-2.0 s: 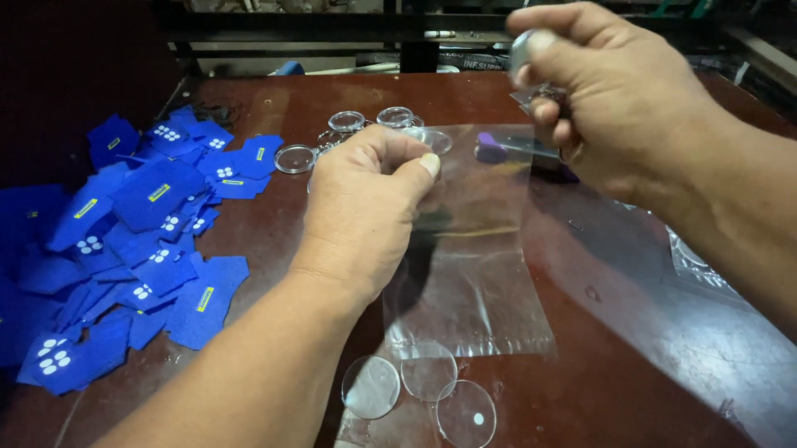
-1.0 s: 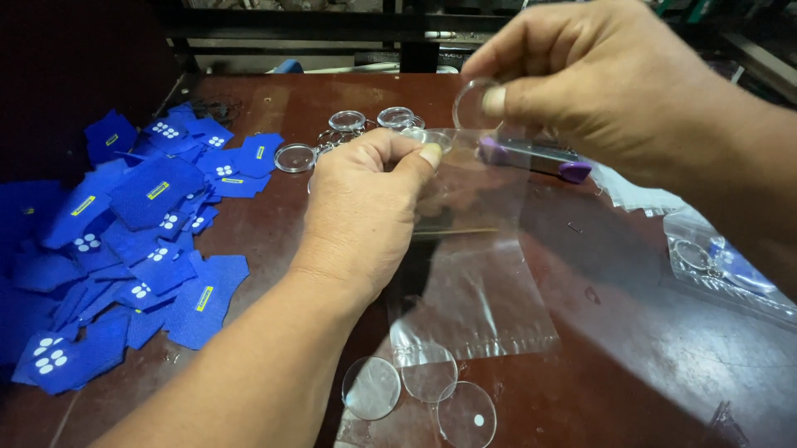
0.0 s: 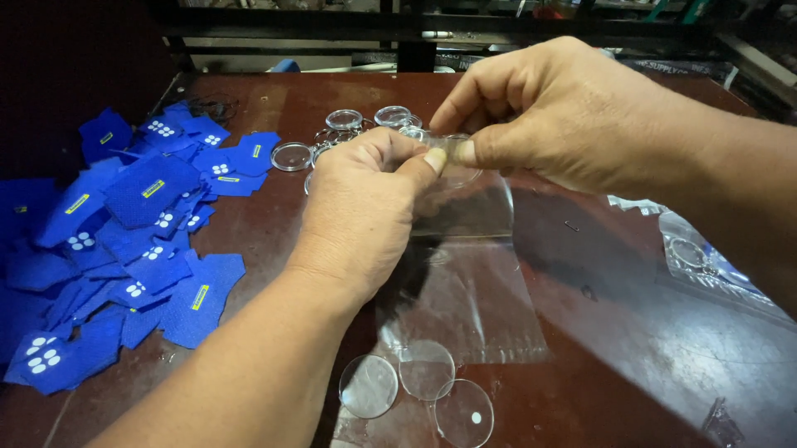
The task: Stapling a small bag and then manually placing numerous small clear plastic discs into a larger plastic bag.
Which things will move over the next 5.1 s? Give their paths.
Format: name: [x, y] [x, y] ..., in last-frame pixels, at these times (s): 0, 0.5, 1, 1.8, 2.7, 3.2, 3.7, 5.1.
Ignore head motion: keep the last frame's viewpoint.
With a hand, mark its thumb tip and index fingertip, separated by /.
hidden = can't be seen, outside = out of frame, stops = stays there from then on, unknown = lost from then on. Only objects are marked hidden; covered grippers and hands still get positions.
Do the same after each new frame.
clear plastic bag: [458, 255] [479, 227] [463, 236] [468, 235] [466, 228] [462, 233] [463, 233] [477, 252]
clear round keychain with metal ring: [456, 162] [473, 113] [468, 121] [486, 54] [485, 125] [497, 72] [492, 68] [490, 103]
left hand: [439, 156]/[440, 172] [431, 155]/[428, 176] [435, 158]/[433, 172] [432, 156]/[427, 174] [432, 156]/[428, 175] [427, 144]/[430, 171] [429, 152]/[435, 164] [437, 156]/[445, 177]
right hand: [454, 153]/[429, 147] [485, 105]/[470, 104] [477, 115]/[455, 112] [493, 63]/[490, 47] [468, 114]/[448, 108] [496, 70]/[495, 38] [498, 62]/[515, 61] [486, 93]/[494, 88]

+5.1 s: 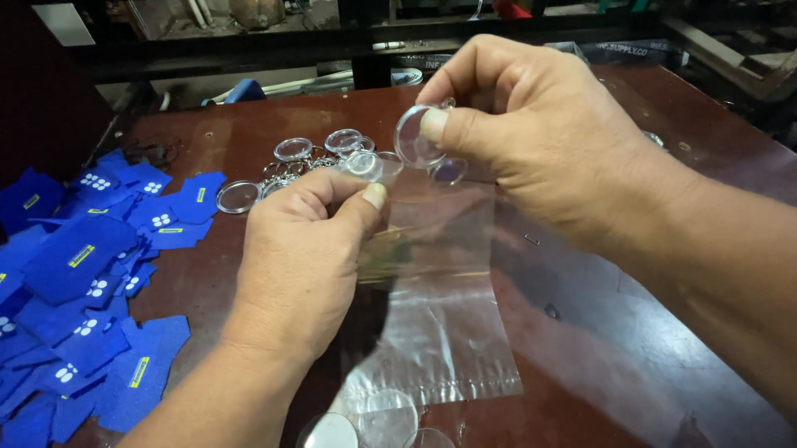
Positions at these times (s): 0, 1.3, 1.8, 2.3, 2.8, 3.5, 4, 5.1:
clear plastic bag: [430, 289] [419, 297] [423, 298] [424, 308] [425, 307] [417, 292] stops
clear round keychain with metal ring: [421, 137] [421, 159] [414, 178] [423, 163] [423, 136] [433, 119] [426, 116] [418, 132]
right hand: [416, 127]/[422, 122] [414, 149]/[414, 149] [407, 166]/[405, 170] [414, 160]/[415, 159] [415, 131]/[415, 133] [426, 113]/[410, 85] [428, 107]/[421, 82] [414, 123]/[406, 97]

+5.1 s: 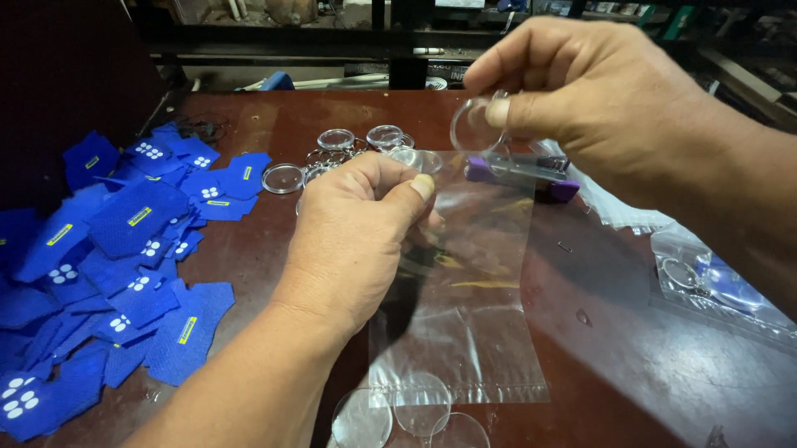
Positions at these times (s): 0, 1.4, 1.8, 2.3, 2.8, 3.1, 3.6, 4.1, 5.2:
clear round keychain with metal ring: [477, 127] [471, 124] [470, 143] [468, 162] [466, 133] [462, 154] [465, 167] [469, 167] [462, 173]
right hand: [475, 118]/[470, 93] [471, 112]/[469, 85] [461, 132]/[458, 109] [460, 148]/[450, 127] [464, 124]/[459, 105] [460, 143]/[453, 124] [462, 158]/[452, 142] [466, 152]/[458, 134] [449, 172]/[442, 153]

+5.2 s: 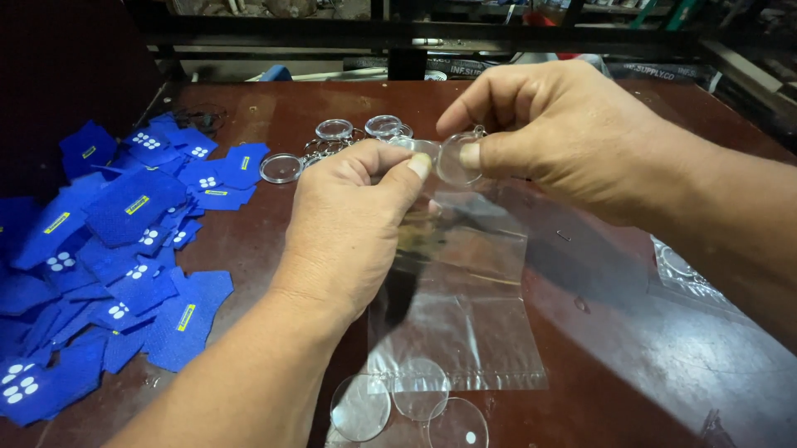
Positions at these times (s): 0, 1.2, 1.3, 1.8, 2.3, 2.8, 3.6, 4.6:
clear plastic bag: [456, 268] [458, 265] [458, 265] [459, 267] [455, 263] [452, 274] [454, 273] [482, 238]
clear round keychain with metal ring: [461, 161] [459, 148] [464, 131] [464, 161] [475, 177] [454, 187] [448, 186] [490, 128]
left hand: [426, 161]/[435, 176] [429, 164]/[425, 186] [431, 165]/[425, 186] [426, 161]/[426, 187] [418, 153]/[425, 178] [411, 160]/[426, 185] [405, 158]/[423, 174] [418, 171]/[421, 174]
right hand: [448, 159]/[440, 140] [465, 130]/[452, 108] [467, 121]/[456, 101] [466, 145]/[452, 129] [490, 142]/[465, 125] [487, 110]/[442, 181] [450, 179]/[448, 172] [489, 129]/[481, 90]

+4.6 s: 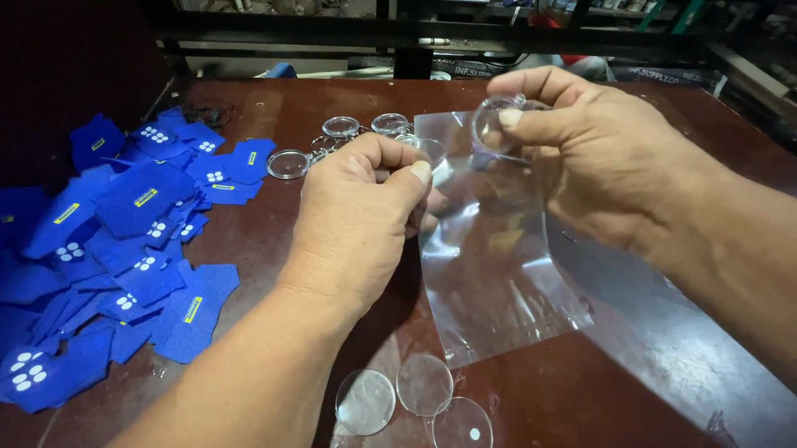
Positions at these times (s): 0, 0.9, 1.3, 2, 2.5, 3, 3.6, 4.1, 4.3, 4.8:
clear plastic bag: [489, 236] [478, 251] [471, 256] [459, 241] [473, 231] [463, 221] [459, 207] [440, 231] stops
clear round keychain with metal ring: [498, 127] [496, 148] [500, 154] [490, 149] [499, 129] [468, 175] [518, 267] [518, 267] [501, 292] [523, 254]
left hand: [426, 169]/[430, 172] [426, 168]/[424, 180] [425, 173]/[429, 175] [432, 158]/[425, 130] [439, 111]/[447, 126] [421, 116]/[427, 122] [423, 87]/[425, 101] [390, 153]/[397, 130] [387, 169]/[390, 127] [405, 156]/[408, 151]
right hand: [498, 128]/[491, 89] [496, 131]/[474, 96] [482, 122]/[482, 89] [472, 93]/[478, 92] [491, 65]/[484, 59] [470, 81]/[469, 92] [509, 104]/[484, 111] [519, 312]/[504, 269] [529, 310]/[507, 280] [524, 269]/[544, 258]

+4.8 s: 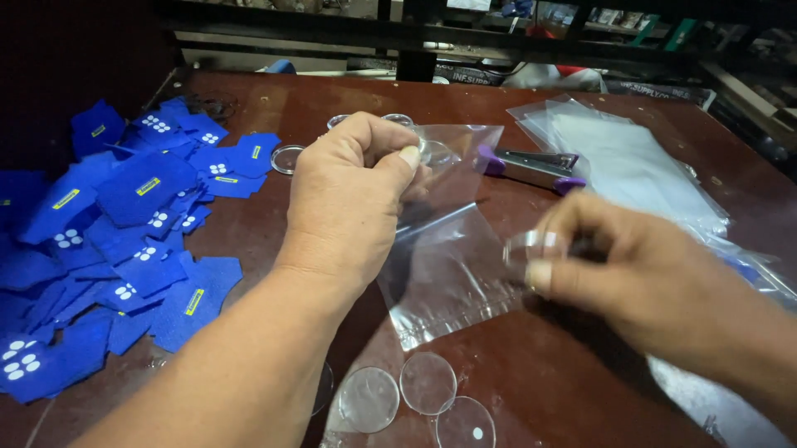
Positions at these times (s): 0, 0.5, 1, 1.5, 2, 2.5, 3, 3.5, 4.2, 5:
clear plastic bag: [442, 234] [445, 248] [449, 245] [445, 245] [447, 244] [448, 237] [440, 228] [450, 227] [449, 190] [441, 190]
clear round keychain with metal ring: [529, 258] [493, 62] [470, 121] [467, 139] [453, 173] [465, 192] [459, 174] [471, 200] [469, 173] [482, 173]
left hand: [416, 157]/[420, 152] [424, 163]/[424, 164] [429, 157]/[426, 166] [425, 150]/[425, 157] [415, 124]/[424, 158] [406, 113]/[419, 137] [394, 116]/[405, 136] [401, 112]/[414, 131] [434, 102]/[440, 107] [428, 101]/[438, 118]
right hand: [529, 273]/[549, 263] [499, 66]/[481, 81] [465, 105]/[453, 103] [468, 120]/[468, 117] [458, 135]/[430, 129] [497, 110]/[460, 132] [482, 124]/[470, 103] [476, 142]/[475, 143] [480, 132]/[477, 118] [482, 121]/[508, 82]

